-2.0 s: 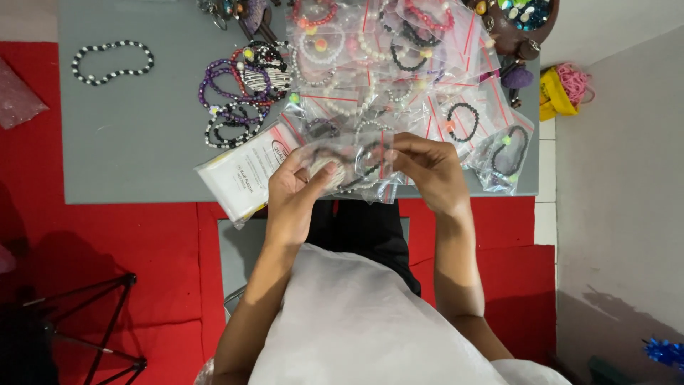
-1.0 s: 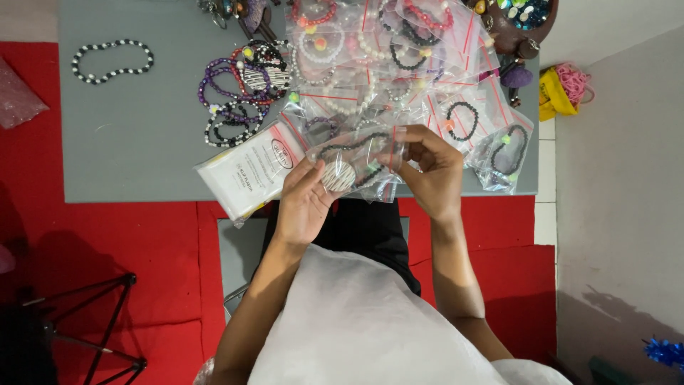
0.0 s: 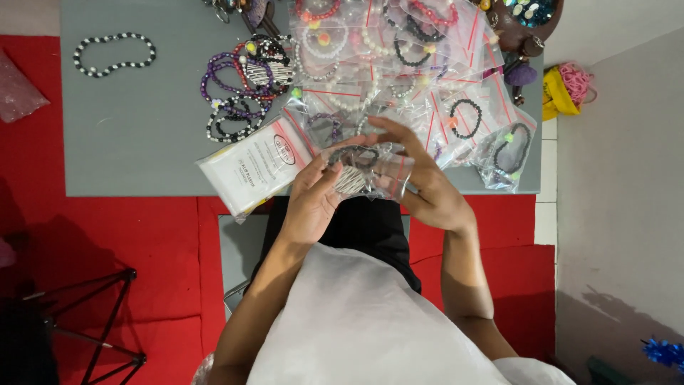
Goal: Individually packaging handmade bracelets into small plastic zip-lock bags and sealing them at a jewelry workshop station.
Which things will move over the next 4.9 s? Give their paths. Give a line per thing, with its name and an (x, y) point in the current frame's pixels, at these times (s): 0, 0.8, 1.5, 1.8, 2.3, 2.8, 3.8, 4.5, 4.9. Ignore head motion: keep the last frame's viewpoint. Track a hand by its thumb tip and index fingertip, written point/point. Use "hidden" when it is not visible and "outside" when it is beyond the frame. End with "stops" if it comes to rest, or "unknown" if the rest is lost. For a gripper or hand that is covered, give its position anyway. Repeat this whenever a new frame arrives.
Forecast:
zip bag with black bracelet and striped pendant: (363, 172) (363, 173) (359, 169) (370, 156) (382, 150) (363, 156) (366, 159) (374, 163) (367, 154)
left hand: (343, 162)/(357, 138) (352, 165)/(358, 139) (322, 157)/(337, 148) (340, 159)/(332, 129) (365, 138)/(365, 131) (340, 130)/(342, 129) (365, 143)/(366, 142) (362, 147)/(370, 149) (348, 131)/(355, 138)
right hand: (376, 177)/(359, 174) (382, 175)/(360, 172) (389, 145)/(413, 127) (392, 148)/(417, 110) (391, 150)/(416, 109) (393, 153)/(396, 151) (370, 152)/(376, 145) (370, 156)/(374, 150) (379, 148)/(383, 137)

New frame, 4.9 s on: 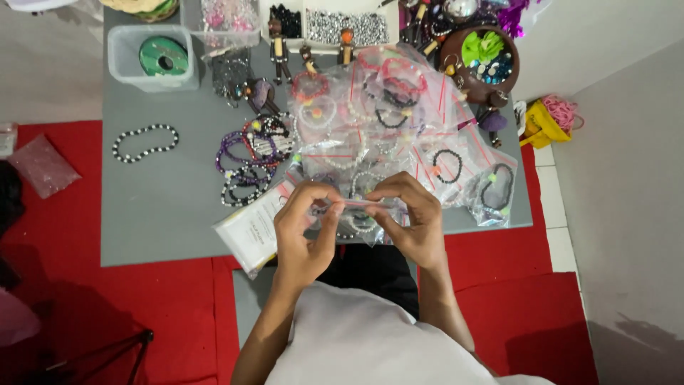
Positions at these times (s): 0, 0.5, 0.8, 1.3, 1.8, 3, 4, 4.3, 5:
zip bag with black bracelet and striped pendant: (356, 212) (360, 208) (362, 207) (364, 210) (362, 216) (386, 152) stops
labeled pack of zip-lock bags: (254, 229) (254, 229) (254, 229) (254, 229) (254, 229) (272, 218) (301, 216) (305, 216) (269, 217)
small clear zip-lock bag: hidden hidden hidden hidden hidden hidden hidden (350, 197) (378, 169)
left hand: (336, 198)/(342, 203) (338, 188)/(341, 191) (340, 186)/(343, 190) (348, 197)/(352, 199) (351, 203)/(356, 202) (291, 235)/(269, 202) (315, 232)/(309, 204) (319, 229)/(312, 205) (296, 235)/(263, 201)
right hand: (366, 206)/(367, 198) (381, 201)/(381, 197) (386, 204)/(389, 208) (365, 201)/(368, 199) (361, 210)/(361, 210) (416, 127)/(425, 102) (346, 215)/(349, 199) (352, 205)/(354, 201) (398, 180)/(398, 174)

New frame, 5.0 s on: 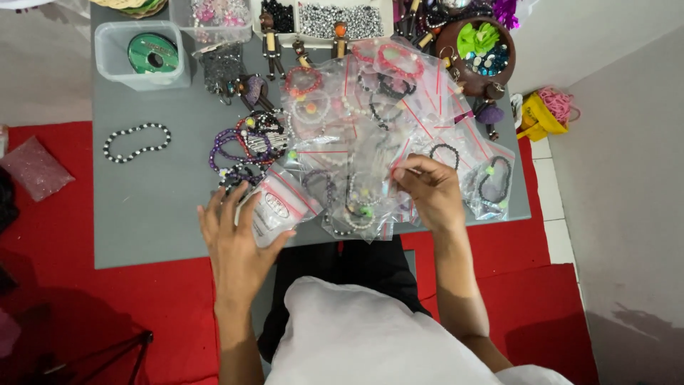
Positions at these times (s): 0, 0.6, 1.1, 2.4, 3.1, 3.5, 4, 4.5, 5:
black and white beaded bracelet: (137, 142) (137, 142) (137, 142) (137, 142) (137, 142) (137, 142) (137, 142) (148, 145) (238, 149)
small clear zip-lock bag: (374, 163) (359, 209) (359, 199) (366, 205) (355, 198) (333, 208) (237, 235) (192, 271) (239, 231)
left hand: (293, 232)/(258, 198) (358, 229)/(349, 225) (351, 229)/(350, 236) (339, 210)/(325, 166) (377, 245)/(319, 156) (358, 225)/(337, 180) (265, 237)/(237, 202) (199, 286)/(183, 233) (256, 235)/(236, 200)
right hand: (395, 173)/(394, 167) (346, 238)/(350, 230) (360, 233)/(362, 238) (382, 223)/(379, 193) (370, 218)/(375, 190) (349, 215)/(340, 200) (294, 150)/(277, 155) (185, 155)/(171, 148) (279, 149)/(258, 134)

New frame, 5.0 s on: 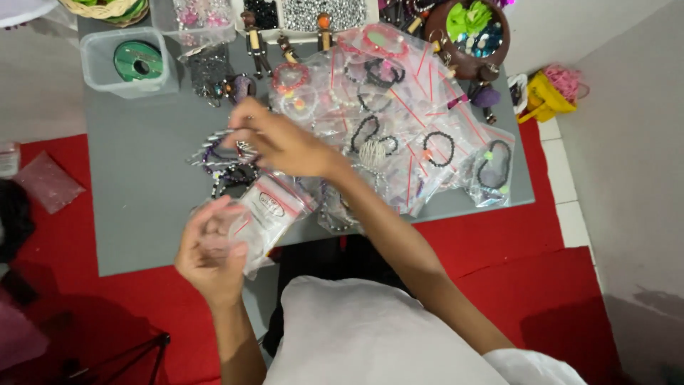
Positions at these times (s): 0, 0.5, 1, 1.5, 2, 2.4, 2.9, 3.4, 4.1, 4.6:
black and white beaded bracelet: (221, 151) (328, 152) (337, 149) (334, 161) (336, 178) (338, 181) (328, 178) (325, 183) (347, 160) (360, 182)
small clear zip-lock bag: (227, 233) (293, 198) (312, 193) (309, 188) (319, 191) (329, 191) (326, 188) (328, 183) (346, 157) (362, 180)
left hand: (243, 236)/(222, 203) (314, 195)/(287, 169) (333, 192)/(302, 164) (333, 188)/(295, 158) (337, 195)/(300, 163) (348, 192)/(319, 161) (345, 191)/(314, 158) (350, 188)/(314, 148) (329, 188)/(310, 185) (311, 220)/(327, 157)
right hand: (266, 149)/(241, 135) (359, 123)/(347, 120) (355, 124)/(351, 117) (360, 134)/(353, 132) (362, 146)/(351, 151) (354, 151)/(343, 155) (345, 172)/(343, 153) (342, 194)/(334, 189) (387, 149)/(393, 151) (397, 156)/(391, 162)

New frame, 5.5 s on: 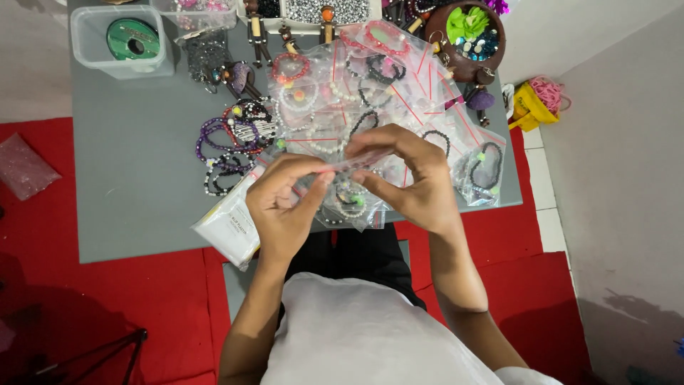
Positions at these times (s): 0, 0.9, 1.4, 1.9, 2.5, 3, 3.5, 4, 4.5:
labeled pack of zip-lock bags: (235, 220) (235, 220) (235, 220) (235, 220) (235, 220) (235, 220) (235, 220) (235, 220) (254, 202)
black and white beaded bracelet: (351, 180) (343, 193) (339, 201) (322, 193) (323, 194) (338, 203) (341, 199) (333, 168) (401, 60)
small clear zip-lock bag: (351, 176) (345, 189) (339, 195) (323, 190) (323, 192) (338, 198) (341, 194) (333, 168) (403, 62)
left hand: (333, 173)/(330, 165) (335, 173)/(332, 174) (334, 178)/(336, 183) (298, 172)/(300, 170) (291, 168)/(288, 165) (321, 176)/(320, 173) (329, 175)/(326, 178) (314, 177)/(300, 152) (291, 211)/(256, 173)
right hand: (350, 176)/(354, 142) (348, 177)/(346, 173) (338, 190)/(340, 182) (345, 180)/(347, 180) (348, 168)/(349, 167) (347, 171)/(346, 174) (334, 182)/(337, 180) (379, 155)/(372, 159) (427, 86)/(445, 80)

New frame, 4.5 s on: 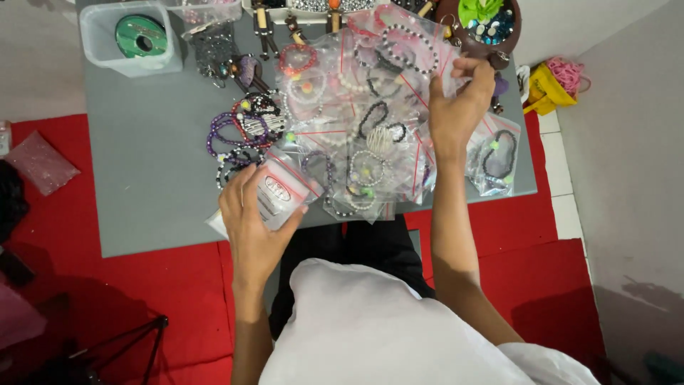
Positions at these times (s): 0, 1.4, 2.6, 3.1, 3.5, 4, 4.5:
labeled pack of zip-lock bags: (265, 199) (274, 189) (274, 190) (294, 190) (299, 191) (270, 193) (254, 200)
black and white beaded bracelet: (409, 49) (427, 35) stops
small clear zip-lock bag: (411, 50) (429, 38) stops
small clear zip-lock bag: hidden hidden hidden hidden (336, 174) (356, 149) (367, 163)
left hand: (302, 206)/(265, 170) (295, 206)/(268, 169) (295, 201)/(279, 175) (317, 205)/(297, 172) (329, 204)/(310, 175) (291, 213)/(266, 170) (361, 196)/(343, 171)
right hand: (437, 74)/(456, 68) (339, 177)/(329, 172) (322, 184)/(326, 166) (351, 180)/(332, 181) (346, 184)/(340, 177) (385, 147)/(381, 137) (361, 178)/(363, 173)

